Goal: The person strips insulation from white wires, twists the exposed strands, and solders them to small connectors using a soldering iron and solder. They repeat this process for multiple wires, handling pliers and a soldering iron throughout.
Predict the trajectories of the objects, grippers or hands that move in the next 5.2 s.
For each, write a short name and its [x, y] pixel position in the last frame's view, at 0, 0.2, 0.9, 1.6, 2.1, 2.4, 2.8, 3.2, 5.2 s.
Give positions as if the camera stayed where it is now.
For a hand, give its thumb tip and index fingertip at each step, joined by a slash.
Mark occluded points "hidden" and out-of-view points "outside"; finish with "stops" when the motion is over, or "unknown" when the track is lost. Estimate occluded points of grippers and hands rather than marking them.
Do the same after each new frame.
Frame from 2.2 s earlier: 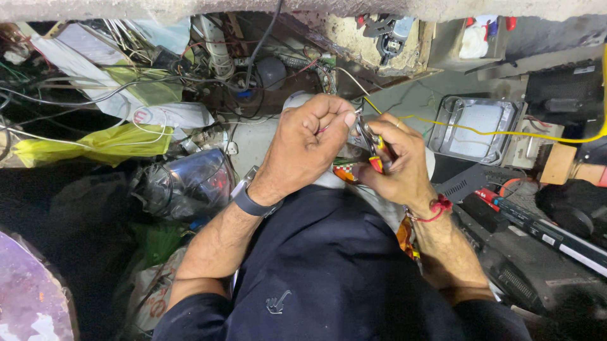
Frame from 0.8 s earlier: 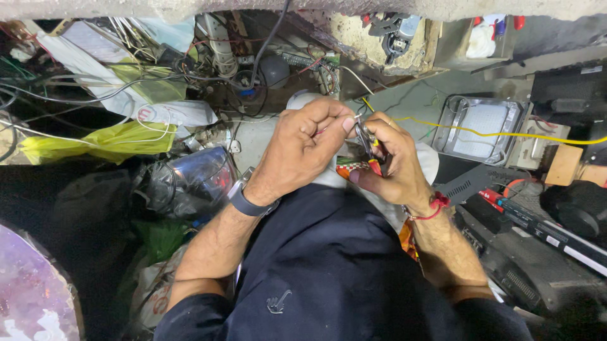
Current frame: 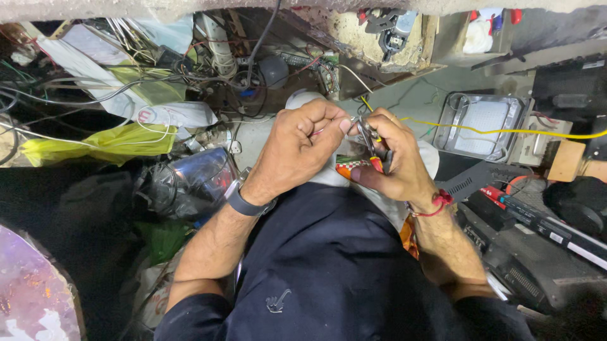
red and yellow wire stripper pliers: [370, 148] [369, 147] [371, 151] [369, 149] [361, 150] [362, 152] [368, 156] [401, 158] hidden
short red and white wire pair: [346, 120] [346, 120] [345, 128] [337, 118] [342, 121] [344, 124] [346, 132] [297, 105] [318, 102]
left hand: [345, 123]/[346, 123] [347, 124]/[346, 121] [345, 130]/[344, 134] [336, 122]/[339, 122] [341, 126]/[341, 124] [342, 130]/[345, 128] [341, 139]/[341, 137] [292, 112]/[294, 109] [311, 112]/[314, 104]
right hand: [357, 175]/[353, 135] [358, 177]/[356, 136] [370, 179]/[358, 143] [350, 174]/[356, 139] [345, 171]/[357, 144] [352, 173]/[360, 148] [357, 180]/[367, 163] [388, 182]/[402, 159] unknown

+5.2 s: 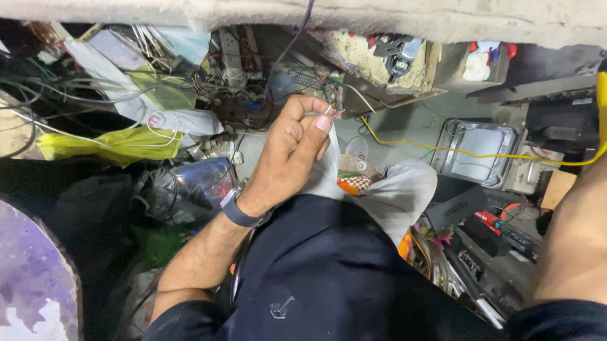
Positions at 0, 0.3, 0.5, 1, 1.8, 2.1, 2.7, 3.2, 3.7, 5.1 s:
short red and white wire pair: [330, 113] [326, 109] [357, 87] [390, 23] [417, 40] [410, 45] [401, 52] [396, 88] [390, 82] [397, 64]
round yellow tin of soldering flux: hidden hidden outside outside [434, 74] [425, 81] [431, 78] [421, 88] [414, 92] outside
left hand: [324, 122]/[325, 115] [327, 115]/[325, 100] [360, 90]/[364, 89] [398, 29]/[389, 23] [417, 50]/[412, 40] [408, 57]/[404, 46] [401, 56]/[395, 57] [384, 85]/[394, 67] [378, 80]/[378, 53] [387, 65]/[403, 54]

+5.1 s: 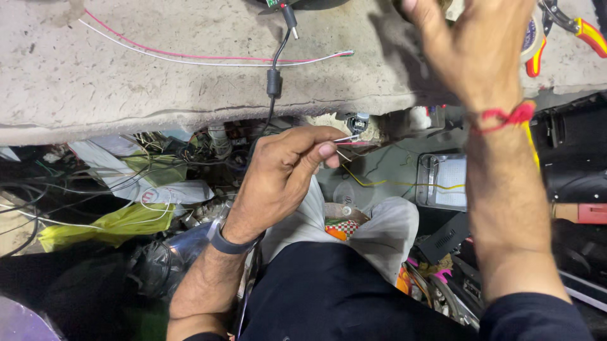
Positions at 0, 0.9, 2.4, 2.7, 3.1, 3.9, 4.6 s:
short red and white wire pair: [341, 141] [368, 94] [362, 85] stops
yellow soldering iron: [518, 117] [518, 117] [518, 117] [518, 117] [518, 117] [572, 201] [508, 154]
small green connector board with long red and white leads: [345, 53] [372, 82] stops
left hand: [333, 144]/[344, 133] [358, 102]/[356, 92] [356, 97]/[355, 88] stops
right hand: [418, 20]/[430, 5] [385, 93]/[403, 59] [409, 154]/[435, 139] [447, 178]/[467, 170] [507, 173]/[503, 167] [602, 221]/[566, 214] [518, 172]/[518, 164]

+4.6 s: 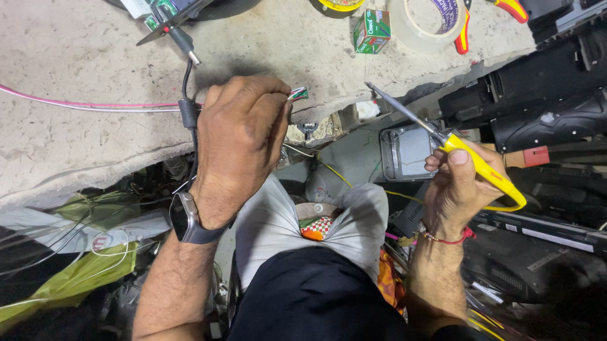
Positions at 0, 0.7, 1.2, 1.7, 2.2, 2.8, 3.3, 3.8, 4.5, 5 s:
yellow soldering iron: [452, 144] [451, 142] [453, 139] [465, 154] [421, 149] [403, 147] [402, 144] [443, 148] [449, 149] [404, 53]
right hand: [466, 153]/[465, 142] [465, 150]/[464, 139] [466, 147]/[466, 137] [491, 160]/[498, 145] [434, 154]/[457, 137] [415, 153]/[440, 135] [417, 148]/[435, 134] [467, 151]/[475, 139] [467, 160]/[482, 141] [336, 111]/[417, 67]

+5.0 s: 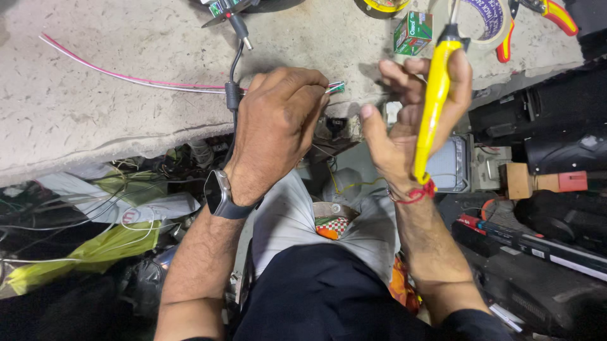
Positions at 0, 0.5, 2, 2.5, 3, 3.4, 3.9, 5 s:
yellow soldering iron: [446, 52] [404, 32] [436, 35] [480, 123] [468, 164] [471, 150] [445, 134] [456, 143]
right hand: [369, 108]/[457, 68] [341, 93]/[417, 34] [346, 100]/[431, 40] [405, 162]/[485, 133] [438, 181]/[478, 169] [490, 164]/[492, 149] [469, 139]/[469, 129] [472, 147]/[485, 139]

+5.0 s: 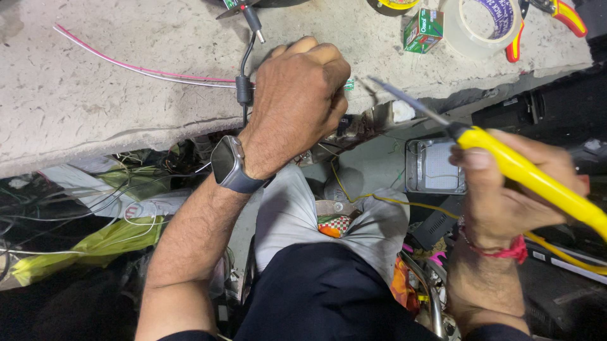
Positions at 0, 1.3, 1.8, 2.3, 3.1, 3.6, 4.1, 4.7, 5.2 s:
short red and white wire pair: hidden [339, 83] [333, 84] [319, 87] [333, 95] [331, 96] stops
yellow soldering iron: [471, 137] [538, 165] [574, 182] [537, 124] [511, 108] stops
small green connector board with long red and white leads: [348, 85] [351, 82] [348, 82] [346, 83] [377, 35] [368, 39] stops
left hand: [338, 95]/[332, 89] [341, 90]/[336, 81] [337, 88]/[332, 82] [333, 89]/[329, 82] [363, 49]/[368, 58] [359, 58]/[362, 34] unknown
right hand: [482, 145]/[495, 137] [536, 176]/[540, 166] [601, 188]/[584, 187] [552, 119]/[544, 124] [339, 146]/[347, 139] [338, 129]/[344, 123] [332, 129]/[339, 122] stops

